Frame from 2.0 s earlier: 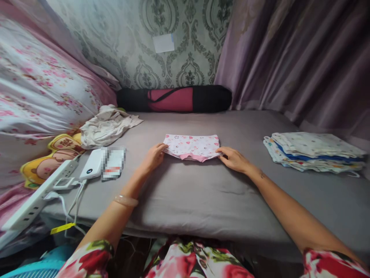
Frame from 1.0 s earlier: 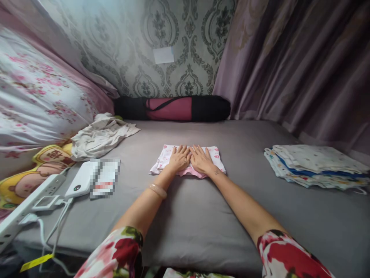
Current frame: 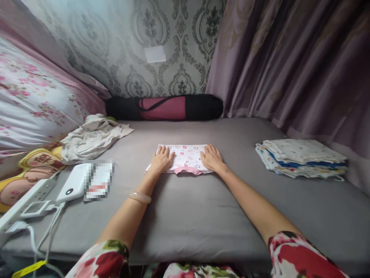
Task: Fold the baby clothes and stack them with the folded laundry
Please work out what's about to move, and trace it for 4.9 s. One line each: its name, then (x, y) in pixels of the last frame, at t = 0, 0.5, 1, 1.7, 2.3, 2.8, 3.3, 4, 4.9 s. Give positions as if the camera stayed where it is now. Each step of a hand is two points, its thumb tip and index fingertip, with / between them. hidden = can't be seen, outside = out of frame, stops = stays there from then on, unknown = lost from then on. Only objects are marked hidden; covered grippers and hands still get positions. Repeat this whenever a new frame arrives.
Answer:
left hand: (173, 154)/(170, 149) (164, 157)/(163, 152) (162, 157)/(163, 151) (161, 156)/(163, 153) (159, 156)/(161, 155) (157, 154)/(159, 154) (150, 152)/(154, 153) (147, 151)/(152, 153) (159, 157)/(155, 154)
right hand: (202, 153)/(205, 147) (203, 150)/(206, 143) (202, 152)/(205, 146) (190, 154)/(194, 147) (176, 157)/(180, 149) (166, 155)/(170, 147) (160, 154)/(164, 146) (152, 154)/(156, 147) (207, 145)/(206, 142)

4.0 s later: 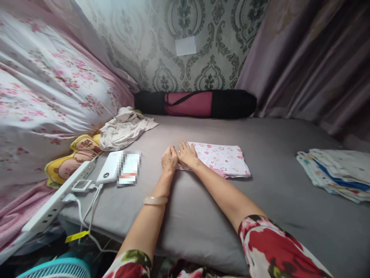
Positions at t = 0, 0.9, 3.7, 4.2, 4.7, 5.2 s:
white baby shirt with pink collar: (214, 159) (212, 159) outside outside outside outside
left hand: (172, 147)/(176, 149) (182, 154)/(178, 150) (330, 159)/(332, 156) (338, 176)/(320, 163) (222, 156)/(217, 153) (198, 155)/(195, 148)
right hand: (176, 150)/(179, 144) (236, 147)/(234, 143) outside outside outside (310, 150)/(308, 137)

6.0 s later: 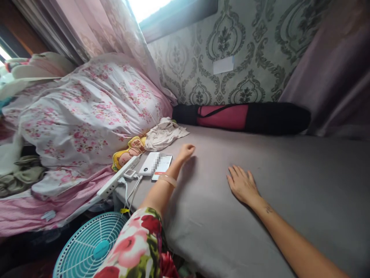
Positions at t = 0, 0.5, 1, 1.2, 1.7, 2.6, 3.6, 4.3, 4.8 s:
pale dotted long-sleeve baby shirt: (162, 134) (162, 134) (171, 133) (174, 133) (220, 141) (272, 167) (265, 168) (253, 145) (257, 179)
left hand: (194, 149)/(195, 150) (154, 147)/(153, 143) unknown
right hand: (230, 176)/(230, 168) (230, 176)/(229, 168) (230, 177)/(229, 168) (230, 177)/(229, 168) (245, 163)/(243, 153) (337, 148)/(328, 147) (310, 154)/(301, 162) (299, 148)/(290, 151) (313, 176)/(304, 173)

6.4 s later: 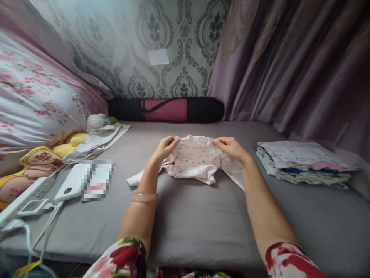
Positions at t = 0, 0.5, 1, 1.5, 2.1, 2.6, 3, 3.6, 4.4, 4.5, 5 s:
pale dotted long-sleeve baby shirt: (194, 158) (189, 161) (183, 142) (195, 144) (190, 150) (197, 190) hidden (186, 188) (186, 164) stops
left hand: (180, 140)/(174, 146) (168, 131)/(152, 133) (155, 101)/(147, 106) (165, 106)/(161, 111) (132, 90)/(136, 95) (148, 119)/(146, 127) (90, 116)/(96, 116) (166, 148)/(165, 150) (170, 137)/(169, 138) (170, 138)/(168, 138) (178, 137)/(176, 138)
right hand: (213, 143)/(211, 145) (217, 136)/(214, 135) (222, 110)/(223, 110) (220, 107)/(221, 109) (230, 96)/(224, 93) (231, 93)/(226, 96) (259, 97)/(250, 89) (205, 147)/(205, 147) (199, 137)/(200, 138) (198, 137)/(200, 137) (193, 137)/(192, 136)

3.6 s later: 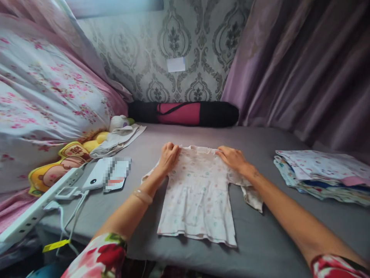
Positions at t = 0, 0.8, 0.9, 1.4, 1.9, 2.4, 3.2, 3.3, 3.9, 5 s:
pale dotted long-sleeve baby shirt: (198, 191) (197, 168) (197, 168) (197, 168) (197, 168) (196, 164) stops
left hand: (179, 150)/(178, 152) (182, 140)/(181, 141) (182, 141)/(181, 141) (190, 140)/(188, 141) (189, 140)/(186, 138) (214, 148)/(217, 147) (220, 151)/(220, 147) (222, 152)/(221, 147) (219, 155)/(219, 147) (217, 150)/(215, 145)
right hand: (218, 152)/(218, 152) (211, 142)/(212, 143) (211, 141)/(212, 142) (205, 141)/(204, 140) (213, 141)/(212, 138) (241, 172)/(244, 169) (263, 162)/(259, 160) (267, 166)/(262, 160) (216, 149)/(218, 144) (255, 159)/(255, 154)

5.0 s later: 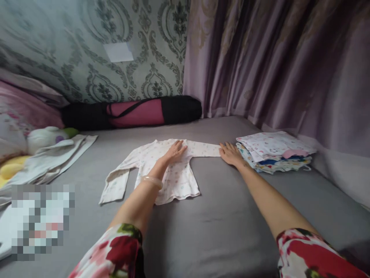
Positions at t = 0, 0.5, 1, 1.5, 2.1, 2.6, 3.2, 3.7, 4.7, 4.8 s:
left hand: (185, 148)/(183, 143) (133, 161)/(131, 156) unknown
right hand: (221, 149)/(221, 144) (179, 148)/(181, 142) (175, 147)/(179, 140) (150, 149)/(155, 142) (142, 156)/(142, 149) (141, 154)/(142, 148) unknown

